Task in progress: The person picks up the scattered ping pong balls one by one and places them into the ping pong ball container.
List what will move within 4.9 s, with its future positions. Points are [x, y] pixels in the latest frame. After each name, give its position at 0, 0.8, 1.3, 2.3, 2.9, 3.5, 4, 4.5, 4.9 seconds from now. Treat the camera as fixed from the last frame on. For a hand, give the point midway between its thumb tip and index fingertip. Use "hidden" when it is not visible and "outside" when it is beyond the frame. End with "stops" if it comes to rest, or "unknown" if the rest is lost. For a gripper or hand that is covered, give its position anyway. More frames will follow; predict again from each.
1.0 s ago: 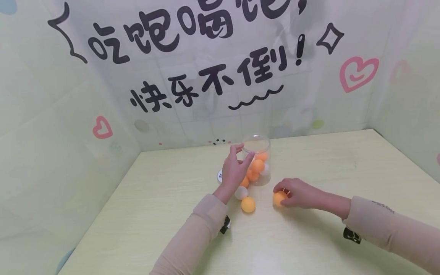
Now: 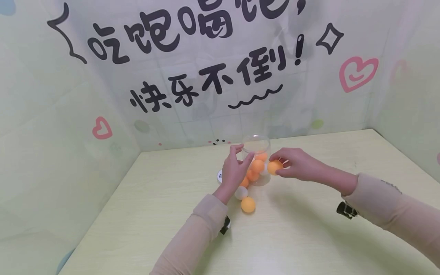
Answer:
orange ping pong ball: [275, 167] [265, 141] [248, 159] stops
left hand: [243, 148] [243, 148] [241, 150] [243, 147] [243, 147] [232, 189] [235, 193] [235, 192] [235, 187]
right hand: [267, 168] [258, 141] [253, 141] [256, 146] [256, 147] stops

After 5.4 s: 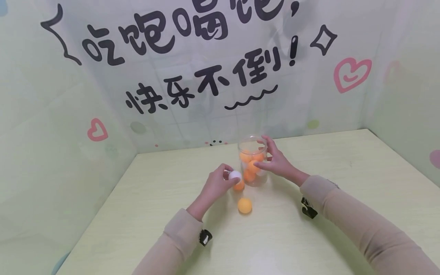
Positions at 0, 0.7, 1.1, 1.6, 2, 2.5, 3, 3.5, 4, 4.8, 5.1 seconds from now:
white ping pong ball: [234, 177] [229, 154] [233, 143] [258, 157] stops
light orange ping pong ball: [245, 205] [245, 205] [245, 205] [245, 205] [245, 205] [245, 205] [244, 207] [243, 202] [242, 195] [240, 171] [240, 160]
left hand: [230, 175] [225, 152] [228, 142] [237, 136] [239, 150] [244, 201] [240, 212] [239, 205] [239, 197] [238, 170] [237, 159]

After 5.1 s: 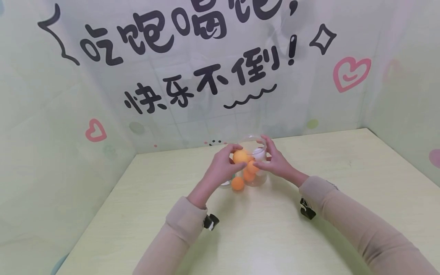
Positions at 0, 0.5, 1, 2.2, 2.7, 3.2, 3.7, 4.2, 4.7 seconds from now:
light orange ping pong ball: [241, 157] [240, 143] [248, 149] stops
deep orange ping pong ball: [238, 184] [238, 184] [238, 184] [239, 184] [239, 184] [237, 182] [232, 170] [225, 154] [224, 140]
left hand: [238, 156] [237, 141] [236, 137] [234, 180] [235, 184] [234, 181] [229, 168] [221, 151] [220, 138]

